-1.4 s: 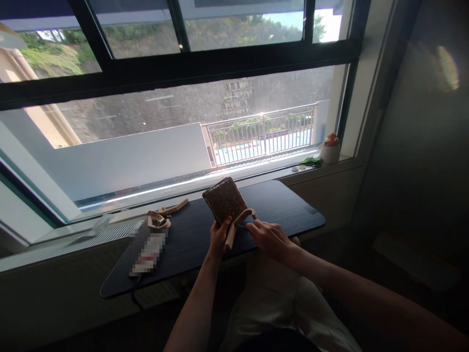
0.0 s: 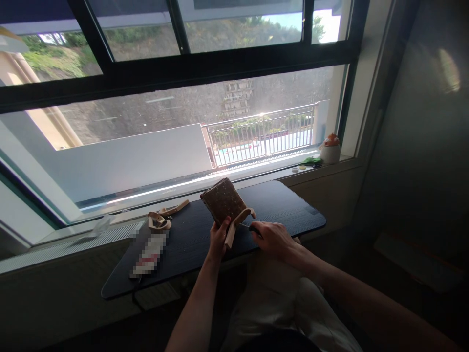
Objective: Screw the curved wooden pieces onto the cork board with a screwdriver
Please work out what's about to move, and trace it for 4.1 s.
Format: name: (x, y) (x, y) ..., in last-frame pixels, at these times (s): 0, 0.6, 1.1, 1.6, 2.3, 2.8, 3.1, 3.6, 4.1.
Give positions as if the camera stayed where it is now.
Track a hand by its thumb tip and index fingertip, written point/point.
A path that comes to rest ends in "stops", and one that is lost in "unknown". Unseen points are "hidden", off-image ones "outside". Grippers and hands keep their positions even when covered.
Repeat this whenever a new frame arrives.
dark-handled screwdriver: (252, 229) (253, 213) (248, 230) (248, 230) (246, 230) (251, 232) (249, 229) stops
right hand: (253, 230)/(253, 227) (256, 218)/(255, 216) (253, 236)/(248, 228) (250, 234)/(247, 230) (255, 236)/(247, 234) (255, 236)/(250, 226) (255, 232)/(251, 234) (255, 234)/(251, 223) (258, 231)/(252, 232)

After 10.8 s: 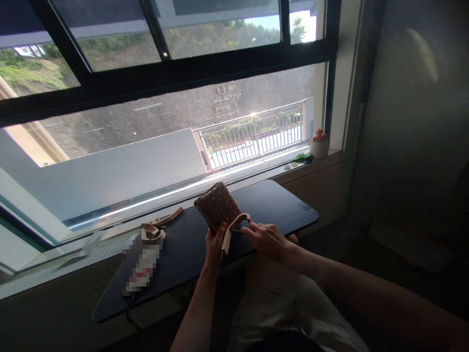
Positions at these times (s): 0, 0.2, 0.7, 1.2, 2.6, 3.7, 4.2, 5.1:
dark-handled screwdriver: (243, 231) (240, 230) (244, 231) (245, 229) (248, 217) (240, 231) (244, 232) (247, 228)
right hand: (252, 236)/(245, 232) (249, 236)/(244, 237) (248, 235)/(245, 227) (246, 230)/(246, 228) (250, 220)/(246, 215) (245, 237)/(240, 234) (246, 236)/(242, 230) (245, 230)/(243, 226)

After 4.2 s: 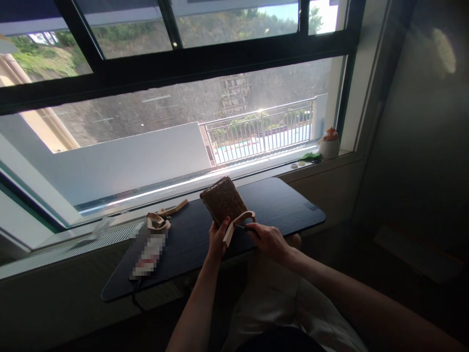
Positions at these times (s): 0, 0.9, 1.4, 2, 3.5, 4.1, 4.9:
cork board with curved wooden piece: (224, 203) (223, 203) (224, 204) (222, 204) (208, 233) (209, 232) (215, 229)
dark-handled screwdriver: (248, 228) (253, 224) (254, 226) (251, 225) (227, 213) (233, 222) (224, 222)
left hand: (228, 219)/(227, 216) (227, 219)/(226, 216) (228, 219)/(226, 215) (226, 218)/(225, 214) (190, 248)/(180, 232) (200, 243)/(192, 228) (222, 247)/(218, 234)
right hand: (251, 231)/(247, 226) (250, 226)/(248, 221) (251, 225)/(252, 224) (250, 227)/(250, 225) (224, 217)/(226, 214) (228, 225)/(231, 223) (221, 222)/(222, 221)

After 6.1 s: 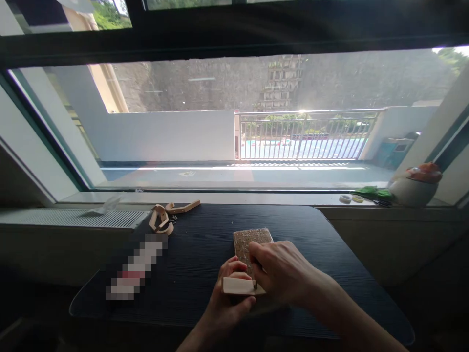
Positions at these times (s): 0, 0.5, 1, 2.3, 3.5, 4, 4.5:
cork board with curved wooden piece: (255, 264) (272, 270) (269, 311) (262, 330) (268, 336) (271, 342) (270, 335)
dark-handled screwdriver: (255, 278) (263, 279) (259, 295) (257, 299) (257, 299) (258, 292) (262, 292)
left hand: (251, 300)/(251, 280) (255, 299)/(254, 282) (254, 305)/(251, 285) (250, 305)/(247, 289) stops
right hand: (254, 262)/(257, 265) (260, 268)/(264, 268) (253, 271)/(255, 271) (251, 281)/(253, 267) (250, 285)/(250, 269) (251, 275)/(254, 262) (257, 281)/(260, 266)

